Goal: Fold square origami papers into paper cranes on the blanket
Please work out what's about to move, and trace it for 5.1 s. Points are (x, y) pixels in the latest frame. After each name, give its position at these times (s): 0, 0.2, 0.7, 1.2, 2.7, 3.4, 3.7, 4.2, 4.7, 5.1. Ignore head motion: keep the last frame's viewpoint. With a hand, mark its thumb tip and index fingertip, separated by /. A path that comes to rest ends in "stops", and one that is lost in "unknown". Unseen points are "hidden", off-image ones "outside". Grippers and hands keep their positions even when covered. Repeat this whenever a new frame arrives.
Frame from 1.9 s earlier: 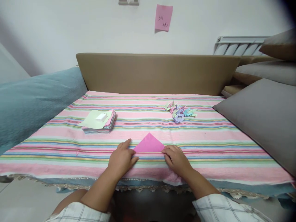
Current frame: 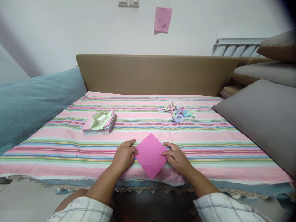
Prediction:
bright pink origami paper: (151, 154) (151, 155) (151, 149) (151, 147) (154, 150) (154, 150) (154, 151) (153, 149) (152, 144) (152, 144)
left hand: (132, 153)/(137, 154) (134, 154)/(137, 155) (160, 181)/(160, 165) (153, 168)/(157, 164) (147, 160)/(154, 159) (143, 155)/(148, 154) (142, 156)/(147, 155) (138, 155)/(142, 152) (138, 152)/(136, 154) (138, 148)/(135, 153)
right hand: (167, 156)/(161, 154) (164, 156)/(161, 154) (163, 156)/(161, 148) (165, 153)/(162, 148) (171, 153)/(162, 148) (169, 154)/(163, 152) (170, 155)/(163, 149) (171, 153)/(165, 151) (169, 151)/(166, 150) (170, 147)/(168, 150)

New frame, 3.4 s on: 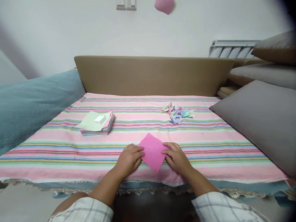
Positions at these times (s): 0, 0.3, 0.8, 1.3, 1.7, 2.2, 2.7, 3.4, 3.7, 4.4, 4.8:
bright pink origami paper: (152, 151) (152, 152) (152, 150) (150, 145) stops
left hand: (142, 156)/(146, 155) (141, 157)/(146, 156) (137, 156)/(140, 153) (137, 153)/(135, 155) (137, 150)/(133, 154) (137, 150)/(132, 156) (137, 151)/(133, 154) (143, 155)/(149, 152) (145, 157)/(149, 152) (156, 172)/(155, 152) (156, 171)/(155, 153)
right hand: (167, 155)/(161, 153) (168, 155)/(161, 150) (169, 154)/(164, 151) (167, 151)/(164, 151) (168, 148)/(167, 151) (167, 148)/(168, 152) (167, 149)/(169, 153) (166, 149)/(169, 153) (167, 149)/(166, 147) (159, 159)/(153, 154) (163, 155)/(158, 154)

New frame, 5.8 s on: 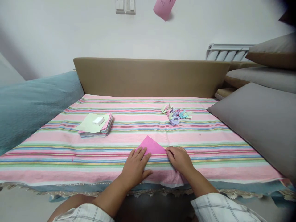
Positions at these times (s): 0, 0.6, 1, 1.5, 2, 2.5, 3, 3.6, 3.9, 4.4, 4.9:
bright pink origami paper: (150, 147) (149, 148) (149, 148) (149, 148) (149, 148) (149, 148) (149, 147) (150, 151) (150, 152) (150, 157) (150, 157)
left hand: (152, 172)/(151, 154) (137, 161)/(138, 155) (135, 158)/(134, 159) (132, 158)/(130, 161) (133, 155)/(130, 160) (134, 156)/(135, 147) (134, 156)/(136, 151) (132, 158)/(135, 158) stops

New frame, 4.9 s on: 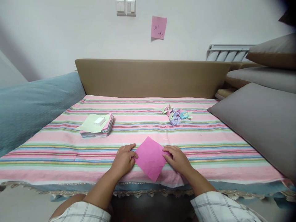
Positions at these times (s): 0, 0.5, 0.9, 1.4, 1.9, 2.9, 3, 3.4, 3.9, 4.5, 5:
bright pink origami paper: (151, 157) (151, 158) (152, 158) (153, 156) (154, 153) (153, 149) (154, 149) (154, 150) (154, 152) (151, 155) (151, 155)
left hand: (131, 158)/(137, 158) (132, 158)/(137, 158) (132, 158)/(139, 155) (134, 158)/(141, 155) (135, 158)/(142, 153) (152, 170)/(153, 168) (150, 168)/(152, 168) (142, 159)/(144, 161) (136, 158)/(140, 160) (136, 157)/(136, 160) (141, 166)/(142, 155)
right hand: (164, 154)/(162, 150) (166, 152)/(163, 150) (166, 152)/(163, 152) (167, 151)/(164, 151) (168, 149)/(166, 148) (167, 149)/(166, 148) (167, 149)/(166, 148) (166, 156)/(164, 153) (172, 154)/(166, 150) (165, 165)/(155, 152) (167, 159)/(161, 153)

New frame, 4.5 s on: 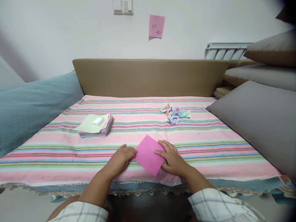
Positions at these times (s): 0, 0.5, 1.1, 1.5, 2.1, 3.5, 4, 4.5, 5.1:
bright pink origami paper: (150, 154) (150, 154) (149, 146) (149, 146) (150, 145) (147, 147) (148, 147) (150, 143) (147, 149)
left hand: (134, 157)/(135, 160) (139, 166)/(140, 154) (136, 152)/(133, 156) (136, 151)/(132, 155) (151, 160)/(153, 152) (134, 158)/(132, 155) (134, 154)/(132, 155) (136, 148)/(132, 150) (138, 144)/(135, 147)
right hand: (163, 164)/(154, 152) (166, 158)/(160, 152) (165, 150)/(164, 151) (165, 148)/(166, 152) (164, 148)/(167, 152) (163, 149)/(165, 150) (164, 151)/(165, 151) (166, 144)/(169, 145) (156, 149)/(153, 146)

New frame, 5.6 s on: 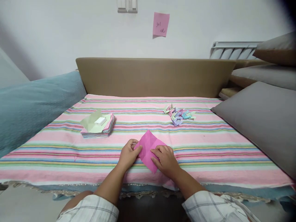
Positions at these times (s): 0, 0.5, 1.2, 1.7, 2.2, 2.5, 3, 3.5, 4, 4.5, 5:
left hand: (142, 146)/(139, 144) (146, 154)/(144, 144) (147, 158)/(147, 152) (148, 153)/(148, 150) (145, 158)/(151, 149) (146, 161)/(151, 156) (144, 161)/(151, 158) (145, 160)/(149, 157) (144, 160)/(149, 148) (147, 162)/(151, 149) (148, 163)/(151, 149)
right hand: (152, 157)/(150, 151) (152, 158)/(150, 150) (152, 157)/(151, 148) (154, 152)/(152, 145) (155, 153)/(153, 148) (157, 153)/(154, 150) (156, 153)/(155, 151) (155, 155)/(152, 151) (153, 158)/(151, 152) (154, 157)/(153, 156) (153, 163)/(150, 154)

